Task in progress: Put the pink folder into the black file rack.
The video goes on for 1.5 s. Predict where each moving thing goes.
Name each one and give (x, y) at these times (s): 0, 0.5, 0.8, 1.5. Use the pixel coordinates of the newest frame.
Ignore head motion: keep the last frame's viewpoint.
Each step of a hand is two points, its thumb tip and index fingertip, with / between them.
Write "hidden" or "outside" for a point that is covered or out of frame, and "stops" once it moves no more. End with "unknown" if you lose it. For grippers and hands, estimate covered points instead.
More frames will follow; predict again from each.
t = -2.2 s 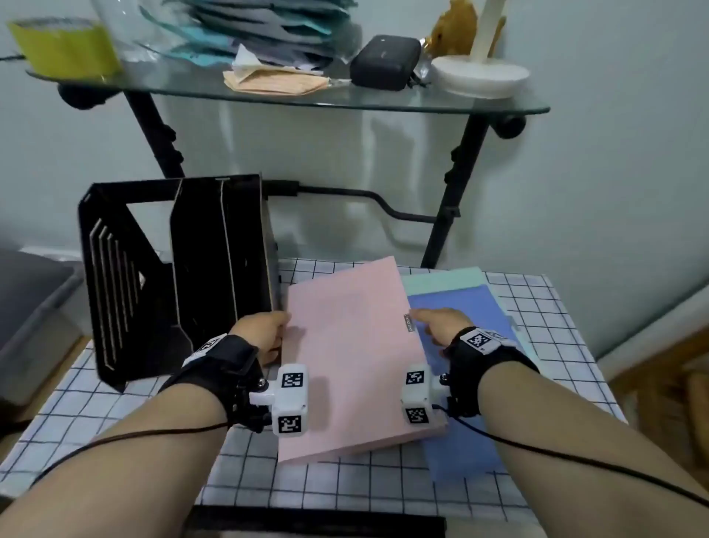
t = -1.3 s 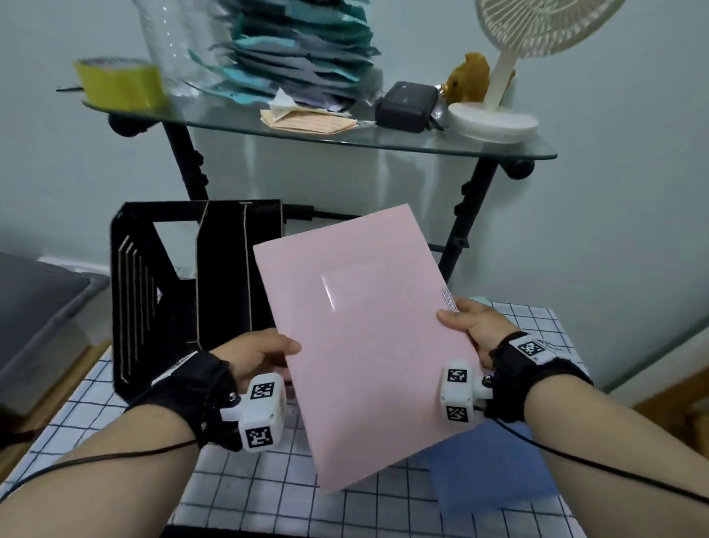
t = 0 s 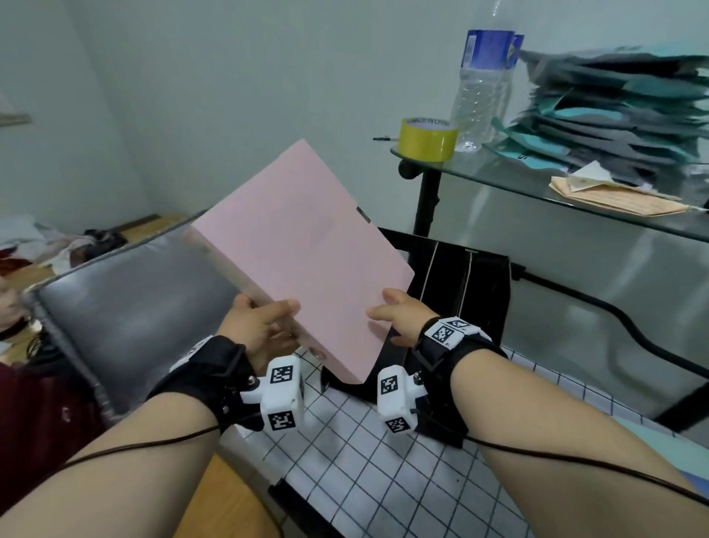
pink box folder: (307, 257) (367, 280) stops
left hand: (299, 306)/(275, 301) (354, 344)/(332, 327) (340, 345)/(329, 326) (400, 367)/(389, 373)
right hand: (365, 310)/(384, 289) (363, 328)/(366, 282) (362, 340)/(371, 288) (418, 322)/(431, 279)

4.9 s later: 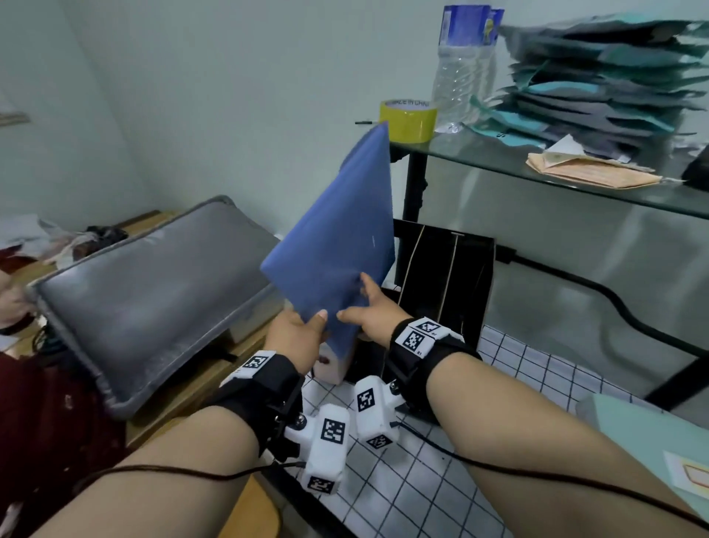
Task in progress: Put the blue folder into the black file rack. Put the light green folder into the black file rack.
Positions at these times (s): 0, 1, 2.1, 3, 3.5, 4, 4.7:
thin blue folder: (343, 242) (356, 274) (337, 257) stops
light green box folder: (654, 455) (654, 455) outside (684, 495) (482, 343) (337, 280) (284, 250)
left hand: (322, 311)/(326, 305) (356, 338)/(341, 366) outside (606, 512)/(613, 514) (466, 434)/(429, 384) (323, 383)/(305, 357) (304, 365)/(257, 338)
right hand: (328, 315)/(353, 275) (368, 336)/(381, 284) outside outside (554, 404)/(586, 395) (422, 344)/(450, 318) (339, 301)/(370, 284)

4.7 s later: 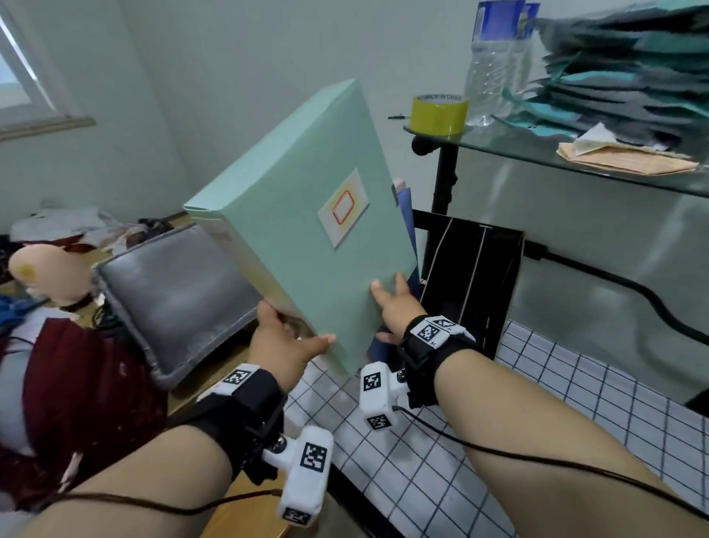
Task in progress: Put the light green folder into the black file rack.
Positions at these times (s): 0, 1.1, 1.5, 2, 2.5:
light green box folder: (319, 233) (399, 255) (405, 262) stops
left hand: (333, 336)/(293, 310) (388, 321)/(372, 323) (399, 325)/(374, 337) (369, 329)/(338, 294) (369, 318)/(346, 287)
right hand: (367, 283)/(398, 270) (383, 304)/(417, 284) (392, 276)/(399, 232) (480, 282)/(520, 264) (483, 322)/(489, 309)

